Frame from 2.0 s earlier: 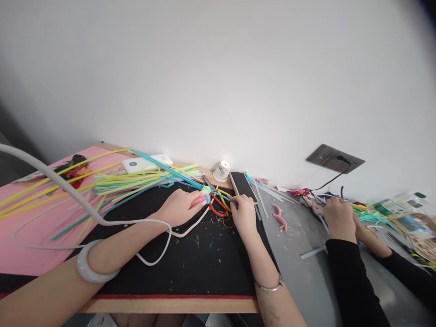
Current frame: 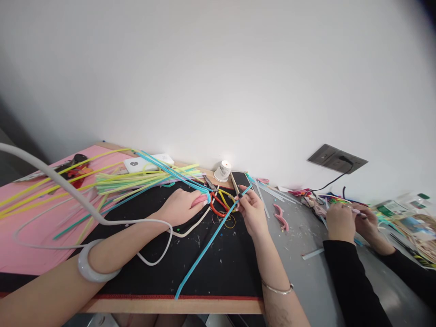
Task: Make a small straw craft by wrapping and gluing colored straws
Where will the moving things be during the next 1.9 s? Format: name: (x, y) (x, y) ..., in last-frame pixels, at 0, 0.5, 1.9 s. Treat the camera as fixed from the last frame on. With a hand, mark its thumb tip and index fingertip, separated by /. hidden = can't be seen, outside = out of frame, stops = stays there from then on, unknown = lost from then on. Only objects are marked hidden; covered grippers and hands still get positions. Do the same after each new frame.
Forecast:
long blue straw: (210, 242) (209, 228) (211, 194)
right hand: (239, 195)/(240, 187) (246, 191)/(245, 193) (219, 211)/(220, 208)

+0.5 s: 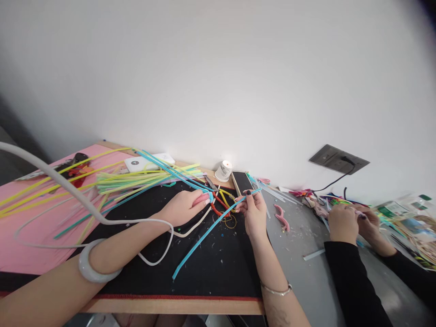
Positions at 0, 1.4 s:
long blue straw: (210, 228) (212, 194)
right hand: (247, 191)/(247, 193) (220, 211)/(221, 208)

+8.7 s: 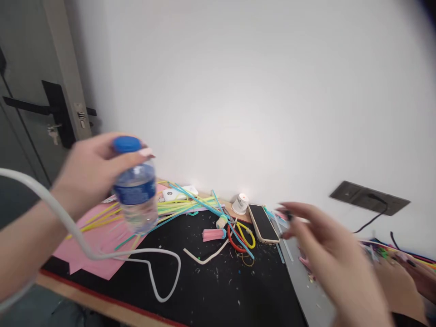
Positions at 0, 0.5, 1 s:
water bottle with blue cap and label: (136, 189) (220, 210) (211, 208)
left hand: (144, 153)/(140, 150) (231, 203)/(230, 173) (215, 218)/(218, 200)
right hand: (294, 218)/(284, 208) (210, 224)/(218, 206) (231, 200)/(233, 209)

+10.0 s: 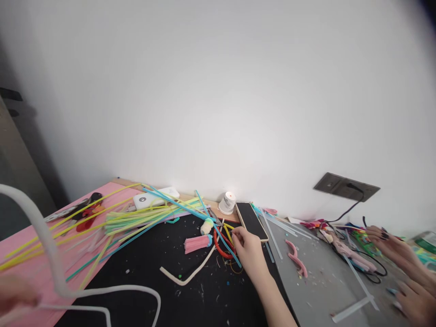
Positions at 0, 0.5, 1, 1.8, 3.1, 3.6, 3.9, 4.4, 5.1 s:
pink straw bundle with blue band: (198, 243) (203, 240) (200, 237) (204, 235) (205, 234) (206, 238) (207, 237) (207, 237) (196, 224)
right hand: (235, 233)/(231, 237) (235, 237)/(230, 243) (233, 238)/(227, 245) (213, 240)/(209, 229) (219, 238)/(222, 233) (215, 243)/(214, 233) (215, 244)/(214, 234) (215, 244)/(213, 235) (221, 238)/(221, 226)

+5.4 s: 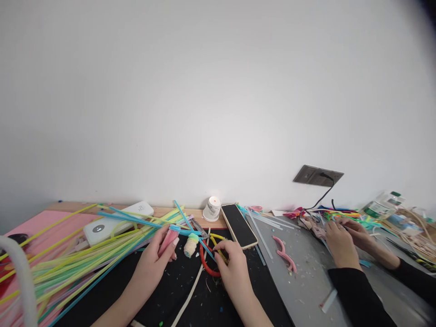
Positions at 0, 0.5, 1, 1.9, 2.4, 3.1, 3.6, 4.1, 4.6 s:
pink straw bundle with blue band: (169, 240) (170, 240) (167, 245) (165, 234) (184, 244) (189, 243) (191, 245) (194, 242) (194, 241)
long blue straw: (193, 231) (196, 225) (224, 231) (212, 258) (231, 284) (219, 286) (201, 295) (200, 321) (238, 321)
left hand: (177, 238)/(173, 225) (179, 238)/(175, 228) (173, 231)/(171, 223) (170, 229)/(169, 225) (188, 245)/(182, 239) (187, 245)/(190, 232) (188, 245)/(192, 235) (185, 242)/(189, 237) (188, 246)/(189, 236)
right hand: (218, 256)/(215, 253) (225, 242)/(224, 241) (242, 240)/(237, 239) (247, 234)/(251, 247) (226, 243)/(226, 259) (218, 245)/(207, 250) (217, 249)/(207, 239) (213, 254)/(205, 261) (212, 254)/(205, 263)

